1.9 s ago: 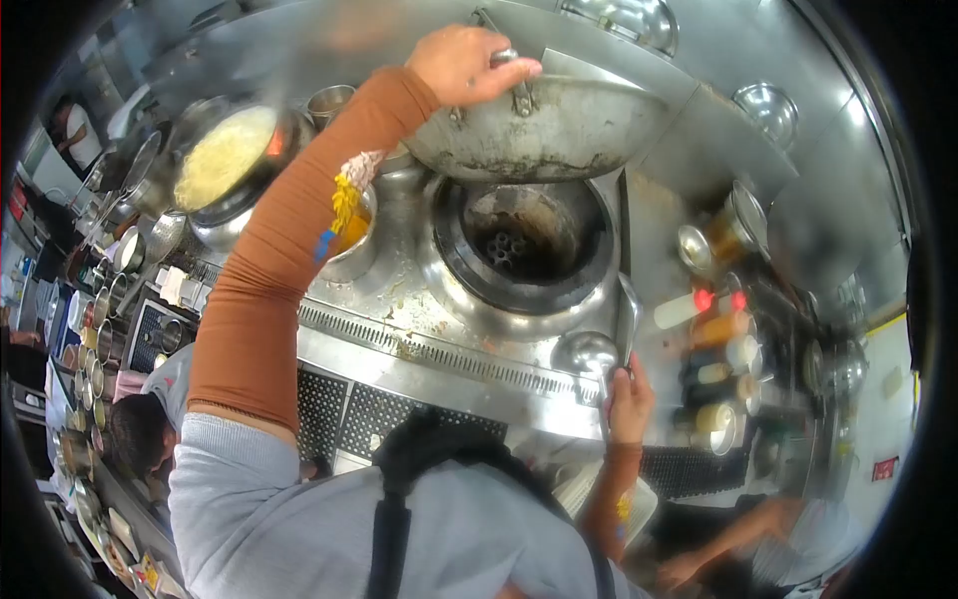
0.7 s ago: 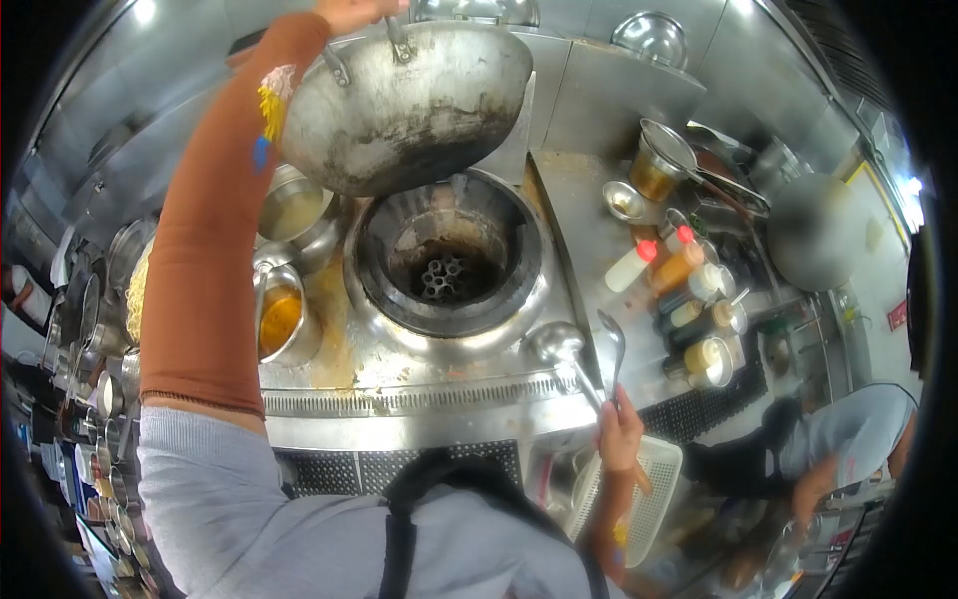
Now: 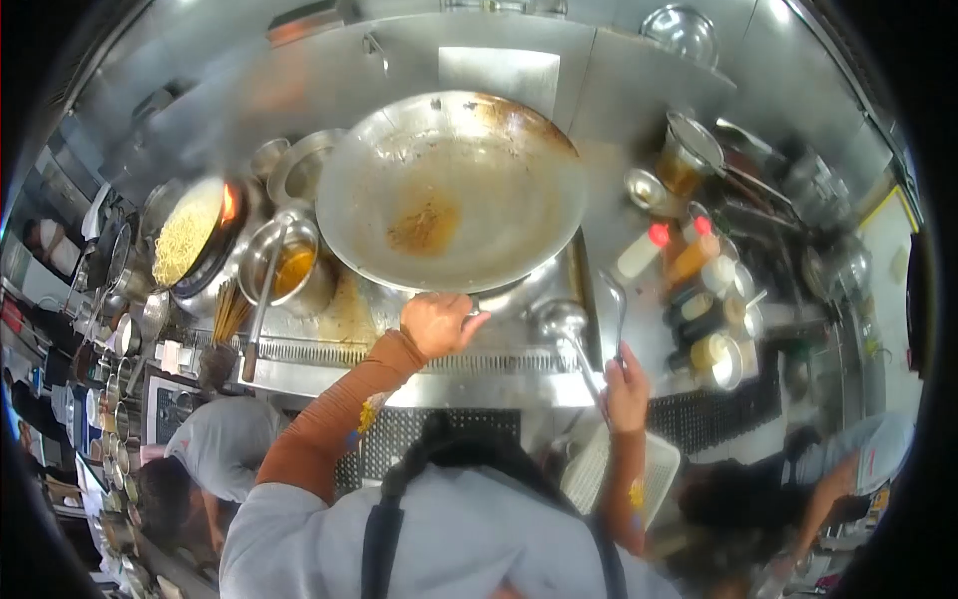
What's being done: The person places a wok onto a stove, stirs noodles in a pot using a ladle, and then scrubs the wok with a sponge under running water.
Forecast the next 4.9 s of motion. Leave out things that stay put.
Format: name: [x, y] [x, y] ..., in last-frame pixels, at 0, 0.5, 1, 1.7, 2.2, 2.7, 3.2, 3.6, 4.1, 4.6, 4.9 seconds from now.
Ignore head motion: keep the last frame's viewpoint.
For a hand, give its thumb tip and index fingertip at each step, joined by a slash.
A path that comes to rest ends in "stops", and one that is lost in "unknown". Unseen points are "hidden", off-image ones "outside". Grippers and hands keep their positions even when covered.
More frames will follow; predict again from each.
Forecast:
large steel wok: [451, 192] [417, 106] [422, 103] [450, 199] [449, 198] [447, 195] stops
black-handled serving spoon: [620, 317] [621, 342] [636, 356] [614, 331] [578, 319] [519, 332] [523, 329] [486, 308] [500, 297] [405, 285] [389, 278]
long wooden-handled ladle: [265, 297] [265, 297] [265, 297] [265, 297] [265, 297] [265, 297] [265, 297] [265, 297] [271, 286] [117, 240] [106, 227]
left hand: [484, 319]/[458, 319] [415, 32]/[387, 47] [435, 17]/[406, 33] [498, 333]/[476, 328] [494, 334]/[476, 327] [488, 340]/[475, 325] [404, 444]/[401, 429] [250, 402]/[244, 393] [262, 347]/[257, 334] [127, 271]/[127, 264] [111, 232]/[111, 232]
right hand: [610, 367]/[618, 348] [608, 382]/[617, 365] [616, 399]/[629, 383] [593, 384]/[614, 353] [568, 382]/[585, 345] [527, 380]/[531, 345] [537, 378]/[538, 340] [500, 351]/[506, 316] [500, 345]/[505, 307] [411, 337]/[415, 298] [389, 327]/[396, 292]

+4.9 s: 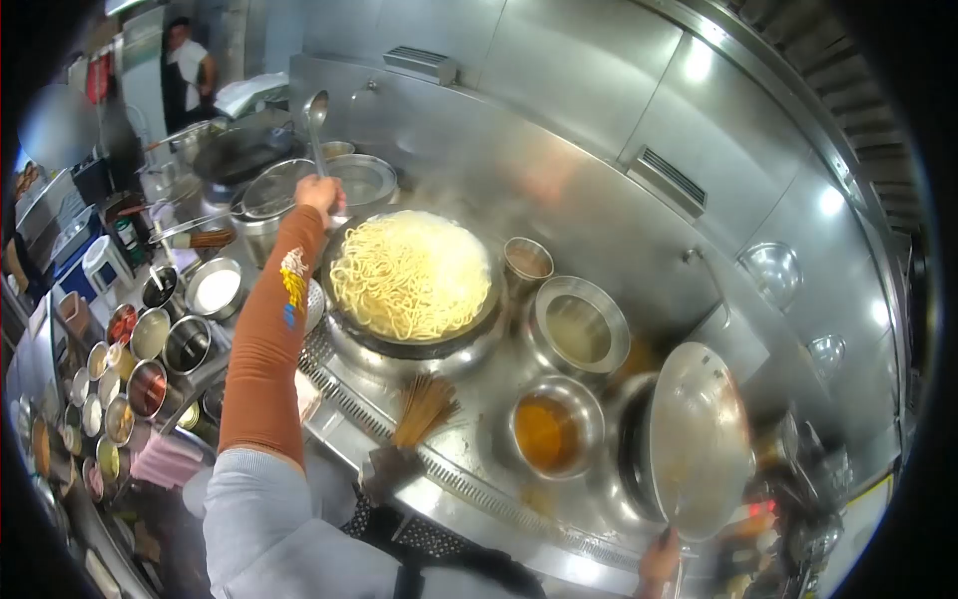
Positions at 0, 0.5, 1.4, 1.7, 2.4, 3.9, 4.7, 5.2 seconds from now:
long wooden-handled ladle: [319, 157] [369, 128] [485, 257] [542, 422] [547, 490] [444, 281] [394, 319] [355, 331]
yellow noodles: [409, 276] [409, 276] [409, 276] [409, 276] [409, 276] [427, 283] [418, 293] [425, 296]
left hand: [338, 181]/[337, 180] [374, 143]/[373, 142] [469, 306]/[470, 278] [498, 497]/[505, 456] [509, 549]/[519, 520] [423, 315]/[426, 304] [351, 371]/[384, 338] [303, 384]/[327, 351]

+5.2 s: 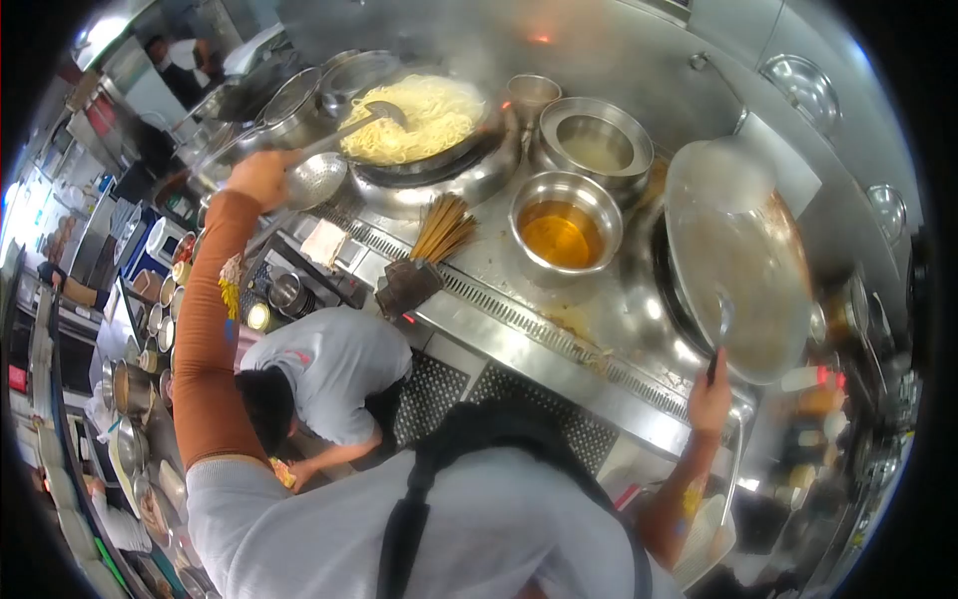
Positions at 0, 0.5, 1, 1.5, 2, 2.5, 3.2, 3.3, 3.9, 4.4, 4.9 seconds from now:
long wooden-handled ladle: [329, 141] [404, 83] [377, 104] [353, 126] [351, 149] [360, 178] [415, 162] [420, 155] [415, 126] [389, 127] [498, 224]
left hand: [282, 177]/[301, 152] [376, 102]/[387, 94] [353, 130]/[354, 125] [333, 145]/[336, 150] [327, 178]/[334, 180] [331, 235]/[334, 201] [394, 206]/[401, 181] [405, 193]/[409, 174] [403, 161]/[402, 149] [371, 169]/[374, 149] [459, 296]/[462, 261]

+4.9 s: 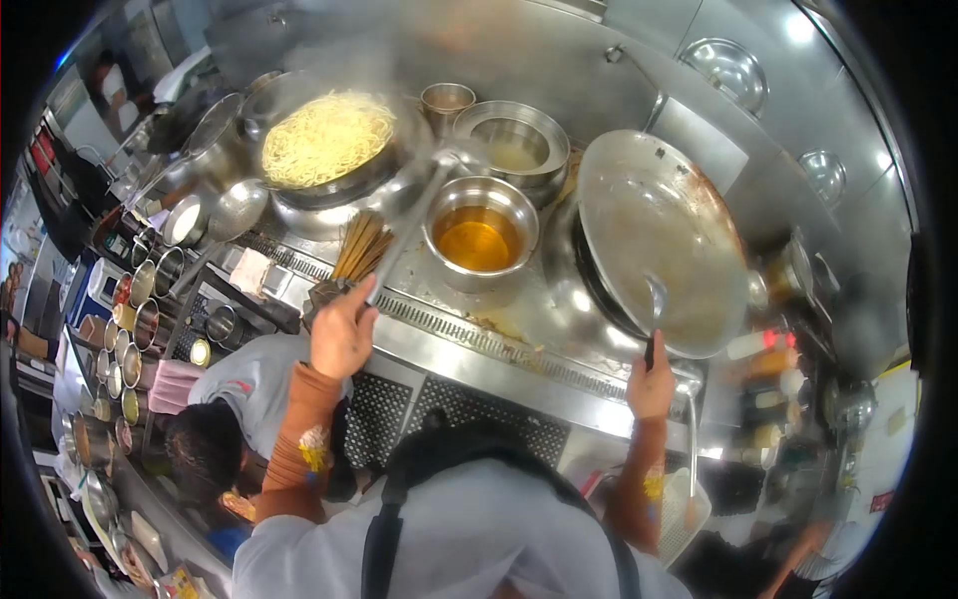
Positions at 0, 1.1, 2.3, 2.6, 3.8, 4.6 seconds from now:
large steel wok: [662, 243] [662, 243] [681, 253] [680, 252] [707, 273] [738, 304]
black-handled serving spoon: [656, 319] [729, 344] [671, 192] [677, 200] [746, 413] [745, 434]
long wooden-handled ladle: [404, 237] [489, 254] stops
left hand: [373, 312]/[371, 277] [653, 373]/[665, 364] [681, 369]/[674, 365] [679, 370]/[671, 366] [680, 379]/[672, 368] [685, 384]/[690, 371]
right hand: [641, 359]/[660, 331] [737, 358]/[732, 348] [654, 207]/[649, 204] [641, 220]/[641, 215] [734, 430]/[737, 425] [702, 494]/[714, 493]

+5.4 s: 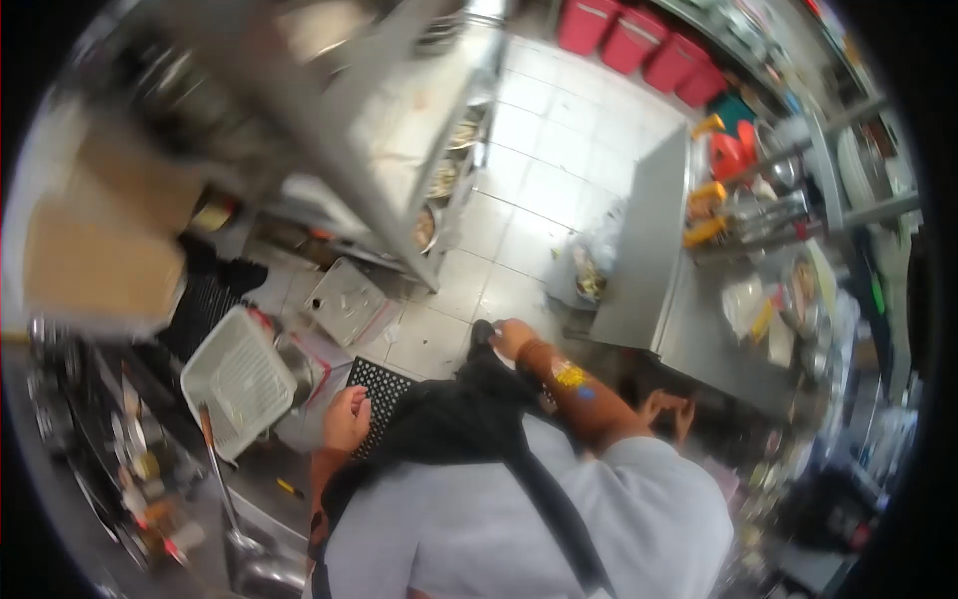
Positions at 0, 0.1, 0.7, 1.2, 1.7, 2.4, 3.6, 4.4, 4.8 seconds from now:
left hand: [367, 404]/[362, 392] [375, 370]/[372, 362] [421, 251]/[417, 255] [491, 143]/[486, 149] [525, 102]/[522, 109] [479, 32]/[477, 38] [265, 24]/[265, 27] [155, 30]/[151, 34] [119, 71]/[116, 74]
right hand: [492, 341]/[496, 331] [527, 313]/[531, 304] [586, 193]/[593, 198] [609, 114]/[612, 120] [553, 4]/[551, 2] outside outside [135, 49]/[134, 53] [103, 93]/[101, 98]

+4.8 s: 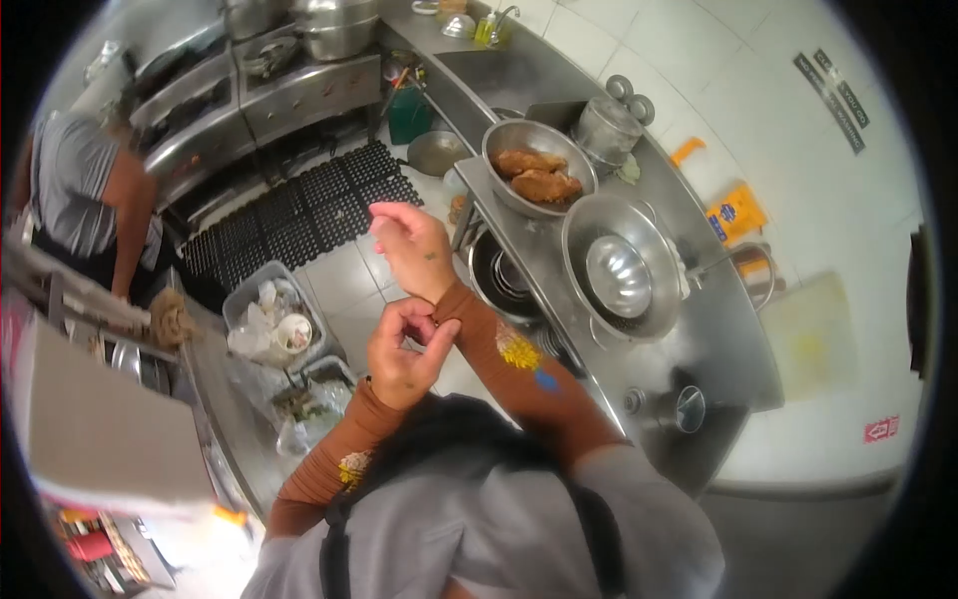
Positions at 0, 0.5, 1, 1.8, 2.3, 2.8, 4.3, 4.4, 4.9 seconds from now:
green scouring pad: hidden hidden hidden [498, 98] [498, 98] [498, 98] [498, 98] [498, 99] [517, 90]
left hand: [450, 328]/[429, 309] [409, 139]/[407, 129] [368, 55]/[374, 46] [402, 46]/[400, 49] [434, 59]/[434, 63] [455, 63]/[455, 67] [436, 66]/[437, 69] stops
right hand: [380, 223]/[374, 210] [389, 64]/[381, 64] outside [456, 48]/[459, 48] [492, 131]/[499, 134] [520, 114]/[523, 117] [511, 125]/[514, 128] [504, 118]/[510, 123] [518, 112]/[525, 112]

